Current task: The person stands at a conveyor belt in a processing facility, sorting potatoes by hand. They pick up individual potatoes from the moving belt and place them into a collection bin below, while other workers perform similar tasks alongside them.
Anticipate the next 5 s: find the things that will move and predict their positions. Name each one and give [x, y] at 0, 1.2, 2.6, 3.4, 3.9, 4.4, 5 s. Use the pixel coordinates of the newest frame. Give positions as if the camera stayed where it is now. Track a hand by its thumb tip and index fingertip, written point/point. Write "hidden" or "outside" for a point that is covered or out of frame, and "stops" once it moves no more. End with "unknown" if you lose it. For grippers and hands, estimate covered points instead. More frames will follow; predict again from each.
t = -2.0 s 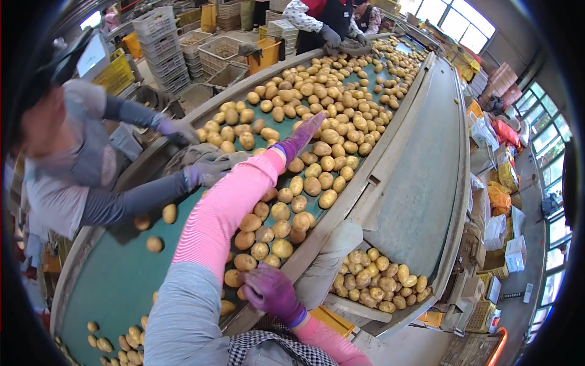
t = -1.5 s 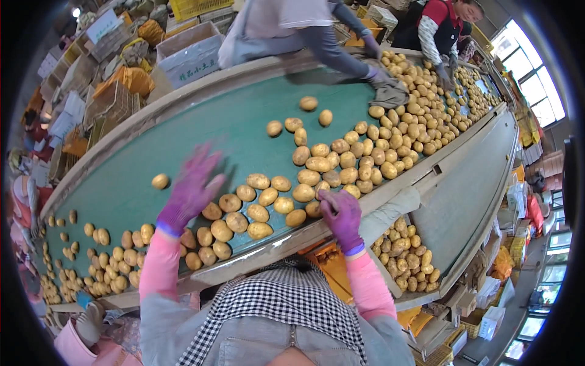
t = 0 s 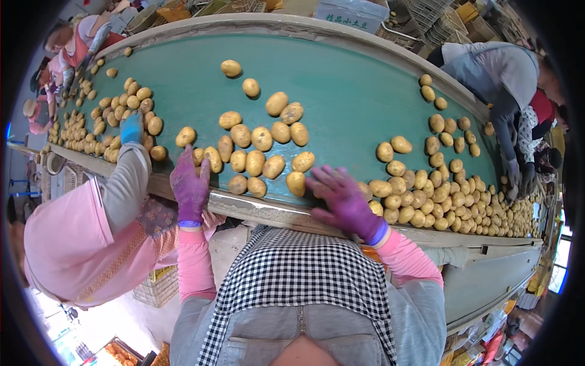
small yellow-brown potato: hidden [422, 219] [454, 280] hidden hidden hidden hidden
yellow-brown potato: hidden hidden [484, 176] [459, 173] [492, 261] hidden hidden
left hand: [206, 161]/[187, 146] [254, 168]/[236, 152] [410, 210]/[406, 179] [438, 230]/[438, 209] [447, 228]/[449, 203] [484, 222]/[486, 208] [463, 221]/[459, 207]
right hand: [316, 209]/[309, 180] [428, 220]/[428, 204] [452, 286]/[451, 270] [459, 182]/[459, 166] [490, 265]/[484, 255] [479, 242]/[479, 234] [485, 158]/[481, 147]

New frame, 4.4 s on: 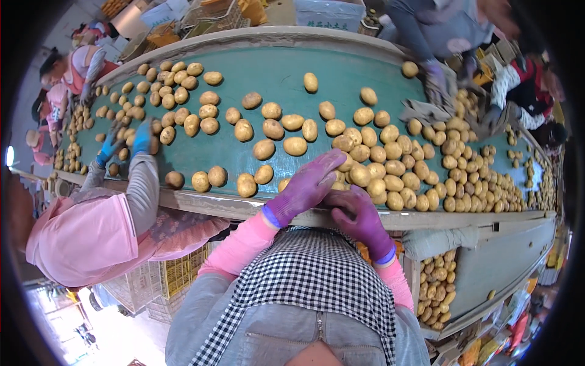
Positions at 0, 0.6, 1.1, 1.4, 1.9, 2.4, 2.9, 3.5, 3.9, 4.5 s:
large oval yellow potato: hidden hidden [258, 132] [348, 100] [420, 140] [425, 251] hidden hidden hidden hidden
left hand: [332, 179]/[339, 156] [289, 180]/[272, 161] [306, 176]/[292, 159] [313, 174]/[300, 157] [319, 183]/[298, 156] [356, 175]/[341, 144] [417, 183]/[419, 163] [352, 120]/[334, 117] [437, 157]/[431, 146] [375, 193]/[360, 175]
right hand: [335, 213]/[330, 199] [334, 84]/[328, 72] [253, 135]/[252, 126] [341, 97]/[336, 94] [427, 143]/[412, 125] [427, 251]/[420, 243] [410, 213]/[408, 200] [406, 213]/[404, 205] [416, 213]/[414, 206] [426, 216]/[424, 209]

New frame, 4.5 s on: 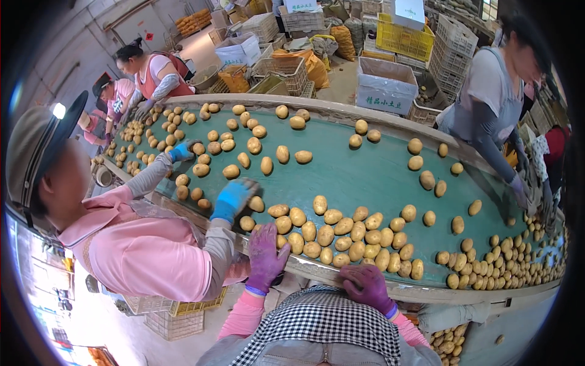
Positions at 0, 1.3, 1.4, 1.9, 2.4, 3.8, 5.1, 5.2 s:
left hand: [289, 244]/[274, 223] [313, 252]/[305, 233] [316, 251]/[306, 234] [367, 248]/[354, 229] [388, 250]/[375, 231] [402, 265]/[397, 248] [408, 262]/[403, 245] [408, 264]/[403, 245]
right hand: [344, 282]/[342, 273] [379, 286]/[379, 275] [383, 286]/[383, 276] [411, 285]/[411, 277] [427, 285]/[427, 278] [420, 243]/[416, 234] [406, 273]/[407, 252] [431, 264]/[434, 252]

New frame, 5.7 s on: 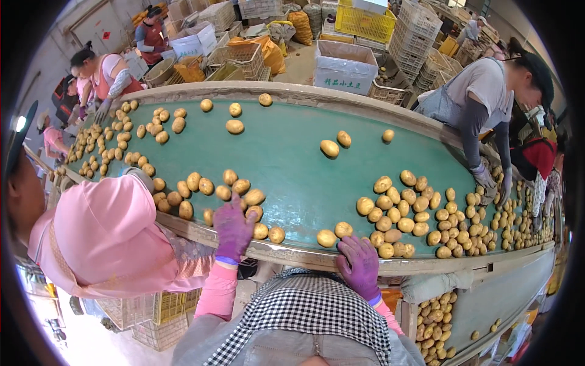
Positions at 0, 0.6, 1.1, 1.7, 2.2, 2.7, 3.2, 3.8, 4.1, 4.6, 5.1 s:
handful of yellow potatoes: hidden hidden hidden [351, 195] [430, 222] [380, 173] [399, 182] [478, 290] [443, 311] hidden hidden
left hand: [255, 212]/[236, 197] [315, 237]/[307, 213] [334, 244]/[324, 226] [367, 246]/[356, 231] [392, 250]/[382, 231] [408, 250]/[400, 234] [421, 251]/[413, 236] [443, 244]/[439, 219] [463, 241]/[462, 219] [448, 243]/[445, 227] [443, 252]/[440, 238]
right hand: [341, 256]/[344, 242] [368, 265]/[369, 255] [411, 248]/[409, 241] [346, 193]/[350, 186] [427, 220]/[430, 220] [380, 176]/[375, 168] [400, 189]/[396, 182] [484, 283]/[476, 274] [450, 309]/[443, 302] [492, 270]/[479, 272] [474, 267]/[473, 257]

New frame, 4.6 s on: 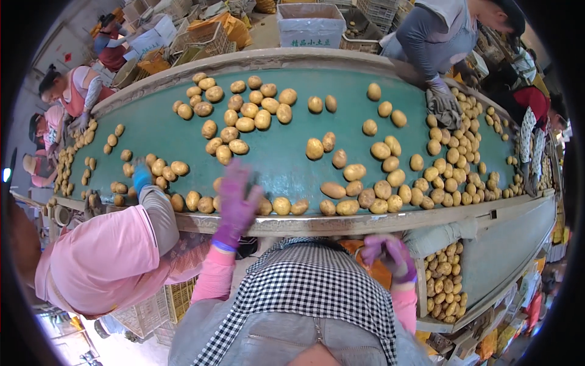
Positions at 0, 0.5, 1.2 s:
left hand: [261, 192]/[249, 171] [269, 205]/[251, 186] [317, 201]/[301, 181]
right hand: [390, 241]/[364, 241] [346, 232]/[338, 214] [328, 194]/[323, 185]

